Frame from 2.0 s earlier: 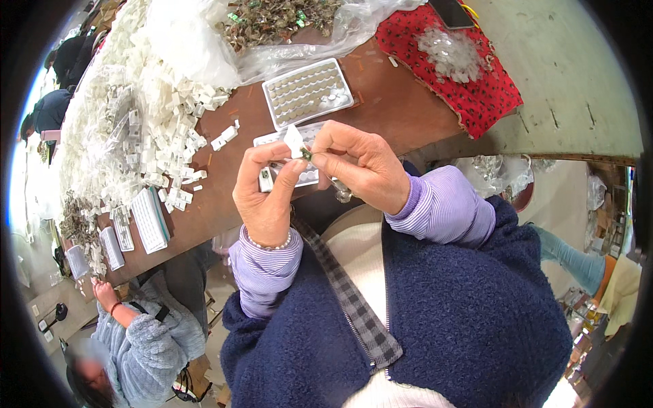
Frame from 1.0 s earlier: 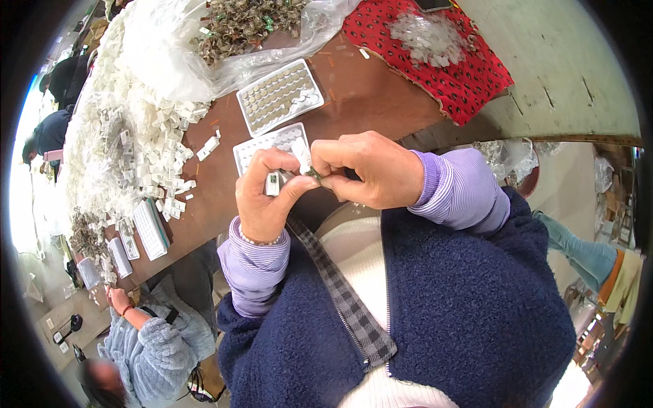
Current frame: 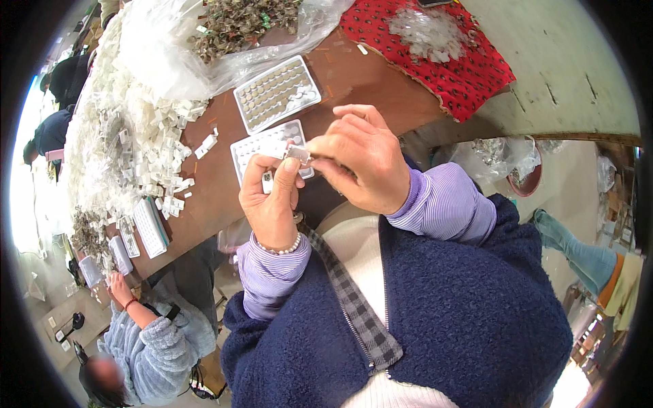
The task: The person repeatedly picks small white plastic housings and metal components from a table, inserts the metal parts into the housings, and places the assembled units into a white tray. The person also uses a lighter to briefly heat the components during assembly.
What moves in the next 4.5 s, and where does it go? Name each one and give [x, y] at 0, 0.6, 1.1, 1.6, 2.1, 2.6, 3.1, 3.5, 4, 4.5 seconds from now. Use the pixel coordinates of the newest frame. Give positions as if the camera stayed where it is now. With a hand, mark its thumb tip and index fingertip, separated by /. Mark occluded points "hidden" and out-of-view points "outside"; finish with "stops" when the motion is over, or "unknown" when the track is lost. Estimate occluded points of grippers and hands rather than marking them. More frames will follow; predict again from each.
white hinged plastic housing: [297, 154] [233, 134] [249, 126] [286, 123] [268, 123] [298, 123] [298, 135] [315, 118] [329, 97] [364, 115]
white plastic block with keychain: [268, 183] [228, 178] [239, 172] [267, 164] [254, 162] [275, 162] [270, 172] [289, 150] [305, 117] [329, 134]
small green circuit component: [307, 161] [240, 142] [256, 135] [288, 138] [270, 133] [298, 137] [298, 144] hidden hidden hidden
left hand: [291, 158]/[286, 146] [236, 152]/[241, 138] [249, 145]/[250, 128] [295, 147]/[288, 130] [270, 139]/[274, 130] [308, 145]/[303, 131] [292, 151]/[298, 136] [316, 127]/[321, 119] [328, 97]/[334, 98] [367, 126]/[364, 109]
right hand: [320, 163]/[321, 155] [290, 124]/[273, 115] [284, 113]/[278, 110] [297, 139]/[285, 129] [310, 93]/[303, 89] [310, 134]/[308, 124] [306, 128]/[304, 114] [338, 136]/[338, 121] [416, 73]/[417, 67] [379, 118]/[383, 114]

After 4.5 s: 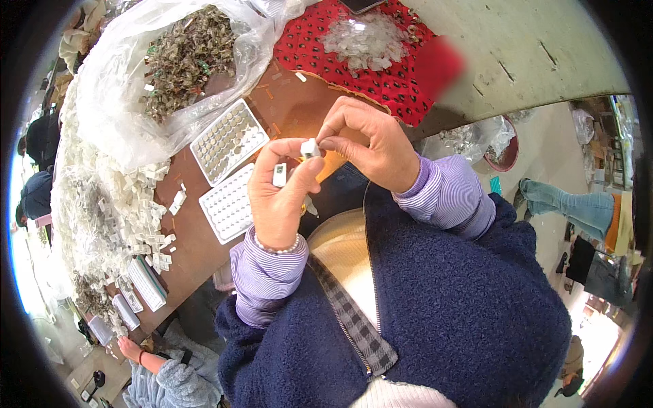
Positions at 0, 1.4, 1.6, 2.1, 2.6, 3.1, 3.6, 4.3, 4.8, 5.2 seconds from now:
white hinged plastic housing: [178, 201] [178, 201] [178, 201] [178, 201] [182, 199] [216, 208] [226, 213] [229, 201] [201, 190] [202, 189]
white plastic block with keychain: [280, 175] [209, 200] [220, 199] [222, 221] [216, 231] [210, 240] [217, 242] [217, 230] [196, 224] [199, 227]
small green circuit component: hidden [225, 78] [240, 153] [246, 189] [244, 193] [233, 214] [239, 222] [243, 203] [209, 194] [211, 196]
left hand: [313, 160]/[309, 142] [221, 182]/[229, 183] [241, 175]/[223, 158] [245, 201]/[245, 196] [189, 197]/[179, 190] [229, 218]/[213, 212] [243, 226]/[226, 222] [236, 212]/[233, 207] [203, 205]/[207, 193] [203, 206]/[208, 188]
right hand: [324, 149]/[328, 142] [234, 75]/[233, 75] [250, 151]/[252, 154] [256, 186]/[253, 182] [255, 185]/[252, 183] [243, 214]/[247, 212] [249, 227]/[252, 225] [261, 203]/[261, 200] [245, 148]/[239, 145] [237, 158]/[230, 158]

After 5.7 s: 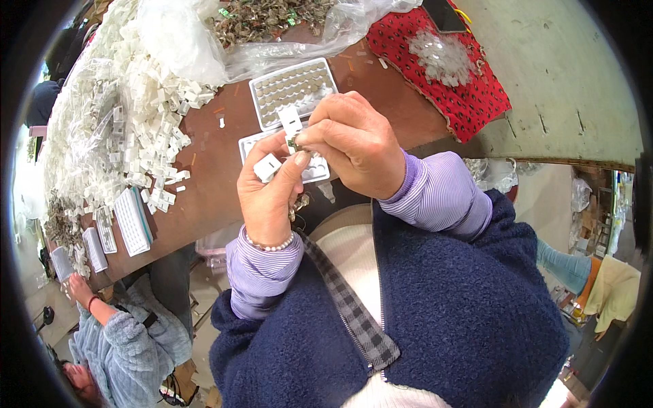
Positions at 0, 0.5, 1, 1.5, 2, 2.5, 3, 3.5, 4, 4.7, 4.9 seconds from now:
white hinged plastic housing: [292, 128] [242, 129] [242, 136] [279, 141] [314, 141] [318, 126] [350, 111] [322, 124] [313, 141] [320, 160] [319, 153]
white plastic block with keychain: [267, 168] [237, 168] [250, 170] [261, 171] [275, 171] [271, 156] [305, 134] [300, 143] [306, 143] [308, 147] [307, 149]
small green circuit component: [295, 143] [254, 141] [260, 143] [286, 151] [305, 152] hidden hidden hidden hidden hidden hidden
left hand: [299, 155]/[289, 134] [258, 147]/[254, 136] [274, 150]/[252, 140] [295, 160]/[288, 149] [301, 158]/[304, 150] [306, 142]/[298, 139] [339, 128]/[335, 121] [327, 132]/[328, 129] [331, 129]/[337, 132] [332, 129]/[347, 143] [331, 130]/[345, 141]
right hand: [307, 144]/[307, 136] [287, 107]/[283, 106] [282, 122]/[277, 116] [298, 151]/[297, 139] [323, 136]/[323, 120] [326, 147]/[332, 134] [351, 137]/[353, 119] [337, 145]/[342, 131] [342, 142]/[342, 132] [349, 149]/[348, 144] [345, 147]/[348, 142]

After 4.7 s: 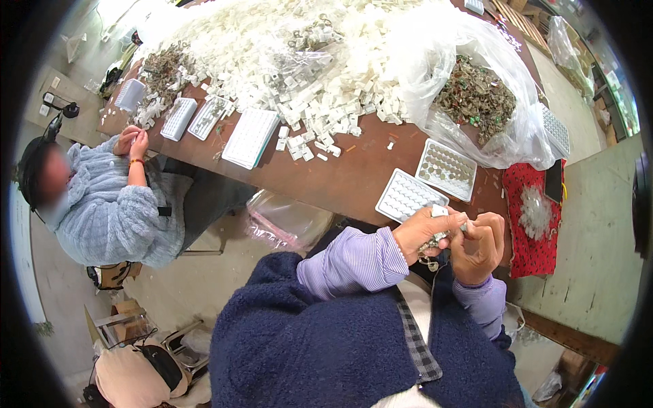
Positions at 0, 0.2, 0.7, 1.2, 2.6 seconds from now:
white hinged plastic housing: [463, 225] [469, 221] [431, 201] [452, 205] [466, 236]
white plastic block with keychain: [439, 211] [439, 212] [405, 195] [431, 202] [437, 224]
left hand: [463, 213]/[462, 227] [463, 213]/[462, 225] [426, 198]/[428, 199] [450, 203]/[454, 197] [459, 235]/[459, 234]
right hand: [459, 232]/[467, 228] [460, 229]/[469, 227] [454, 241]/[461, 232] [514, 230]/[516, 229] [471, 245]/[478, 245]

